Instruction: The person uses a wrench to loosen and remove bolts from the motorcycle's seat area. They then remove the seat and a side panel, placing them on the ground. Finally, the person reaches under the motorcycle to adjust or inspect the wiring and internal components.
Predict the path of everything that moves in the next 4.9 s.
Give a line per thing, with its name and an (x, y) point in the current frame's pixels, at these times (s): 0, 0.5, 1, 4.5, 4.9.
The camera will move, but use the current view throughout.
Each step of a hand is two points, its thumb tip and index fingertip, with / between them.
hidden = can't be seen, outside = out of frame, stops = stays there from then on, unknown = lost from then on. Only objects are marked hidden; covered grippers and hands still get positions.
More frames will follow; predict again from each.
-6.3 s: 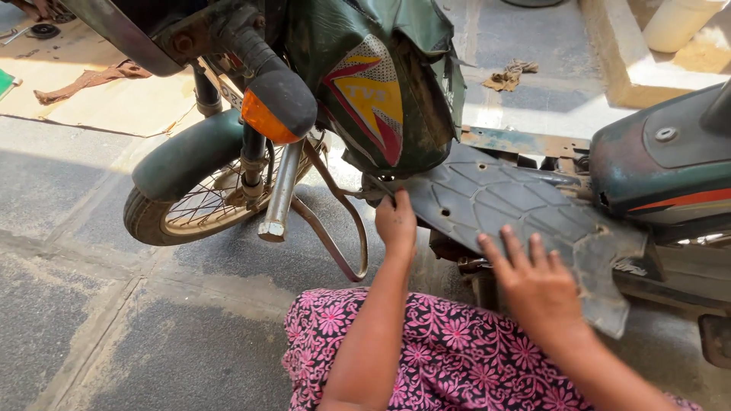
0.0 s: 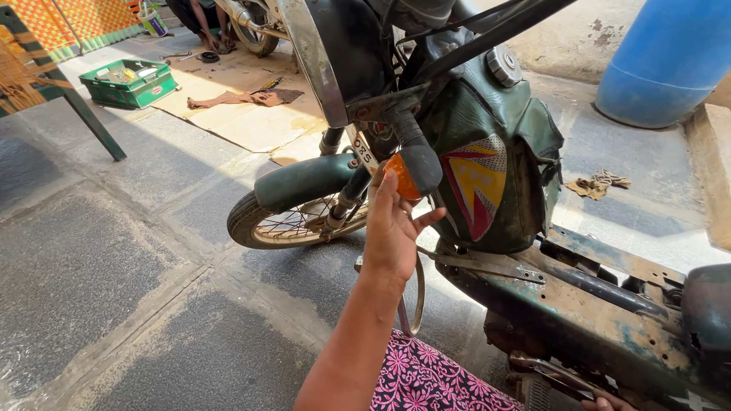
left hand: (392, 175)/(396, 162) (339, 176)/(339, 168) (411, 156)/(375, 147) unknown

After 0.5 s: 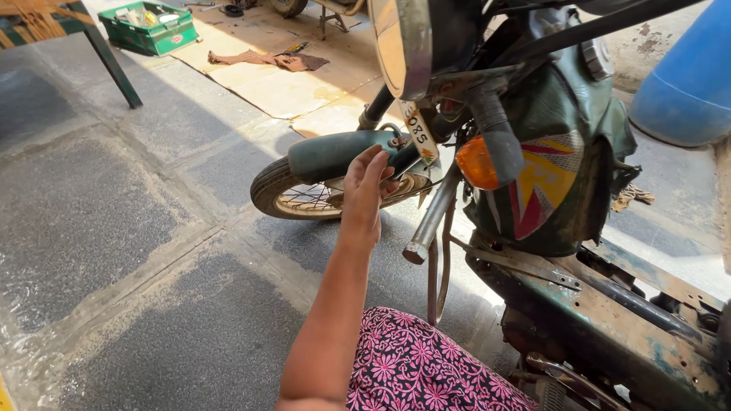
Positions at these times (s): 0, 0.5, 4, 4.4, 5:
left hand: (384, 156)/(380, 148) (459, 145)/(416, 130) unknown

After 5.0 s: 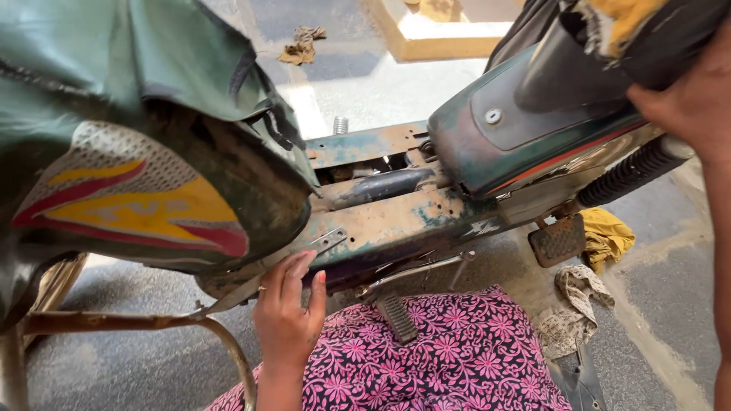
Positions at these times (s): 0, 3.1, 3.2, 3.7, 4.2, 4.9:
right hand: (636, 84)/(702, 21) (462, 352)/(461, 354) (467, 361)/(468, 358) (486, 387)/(489, 376) (483, 382)/(487, 375) (457, 337)/(458, 337)

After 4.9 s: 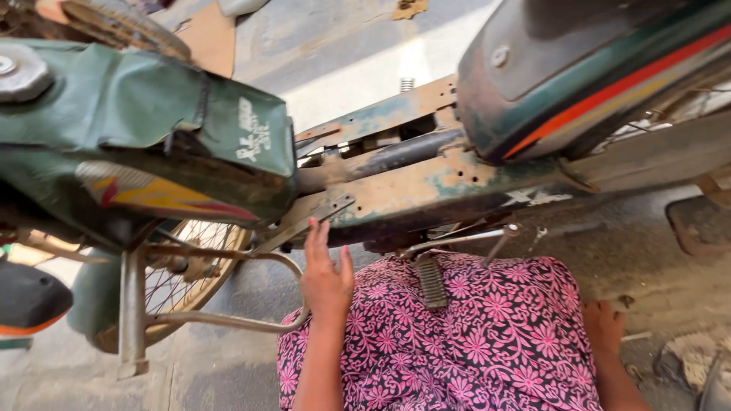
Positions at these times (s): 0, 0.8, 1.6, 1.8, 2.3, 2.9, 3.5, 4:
long green metal side panel: (417, 200) (417, 200) (417, 200) (394, 190) (436, 184) (436, 190) (434, 192) (450, 173)
left hand: (343, 248)/(323, 222) (324, 258)/(316, 251) (304, 237)/(316, 229) (305, 236)/(316, 228) (315, 234)/(325, 229) (310, 235)/(319, 227) (290, 241)/(279, 245) (276, 240)/(274, 245)
right hand: (587, 307)/(589, 308) (596, 326)/(597, 311) (594, 265)/(597, 260) (609, 182)/(606, 174) (611, 167)/(611, 164) (629, 177)/(621, 179) (618, 176)/(612, 176) (610, 175)/(604, 174)

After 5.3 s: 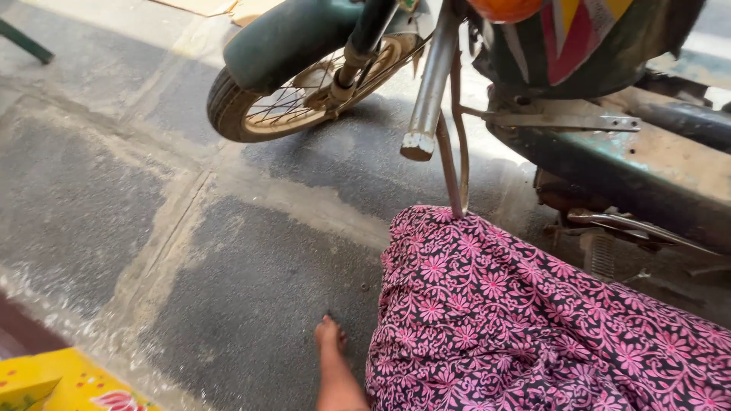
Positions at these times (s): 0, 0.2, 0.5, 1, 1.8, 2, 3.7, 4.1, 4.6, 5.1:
long green metal side panel: hidden hidden (662, 201) (673, 204) (689, 229) (691, 226) (486, 305) (297, 348) (316, 345) (326, 341)
small black bolt: (328, 316) (328, 330) (324, 334) (318, 341) stops
left hand: (326, 312)/(337, 324) (322, 327)/(336, 336) (316, 316)/(314, 320) (530, 191)/(499, 163) (512, 179)/(491, 149) (512, 175)/(491, 149) (252, 378)/(223, 336) outside outside outside

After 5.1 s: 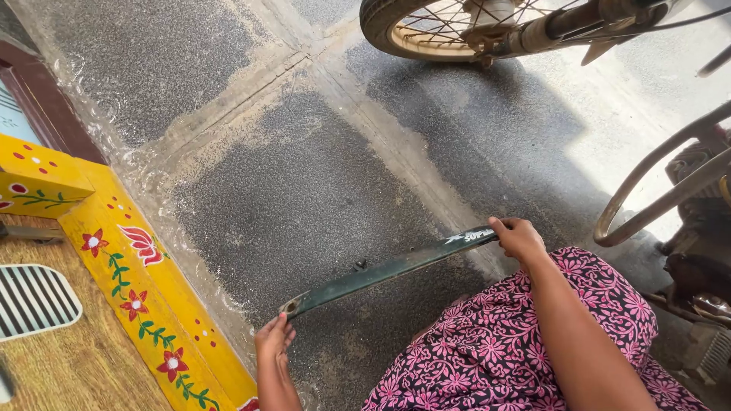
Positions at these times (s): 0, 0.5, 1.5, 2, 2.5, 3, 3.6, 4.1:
long green metal side panel: (391, 269) (383, 281) (392, 275) (309, 251) (291, 270) (312, 279) stops
left hand: (283, 315)/(284, 316) (276, 321)/(283, 328) (402, 259)/(399, 252) (310, 216)/(305, 213) (305, 231)/(294, 228) (426, 225)/(419, 202) outside (715, 223)/(684, 195)
right hand: (490, 219)/(495, 228) (480, 223)/(484, 242) (483, 209)/(490, 222) (479, 208)/(492, 199) (476, 208)/(489, 199) (572, 274)/(577, 260) outside outside

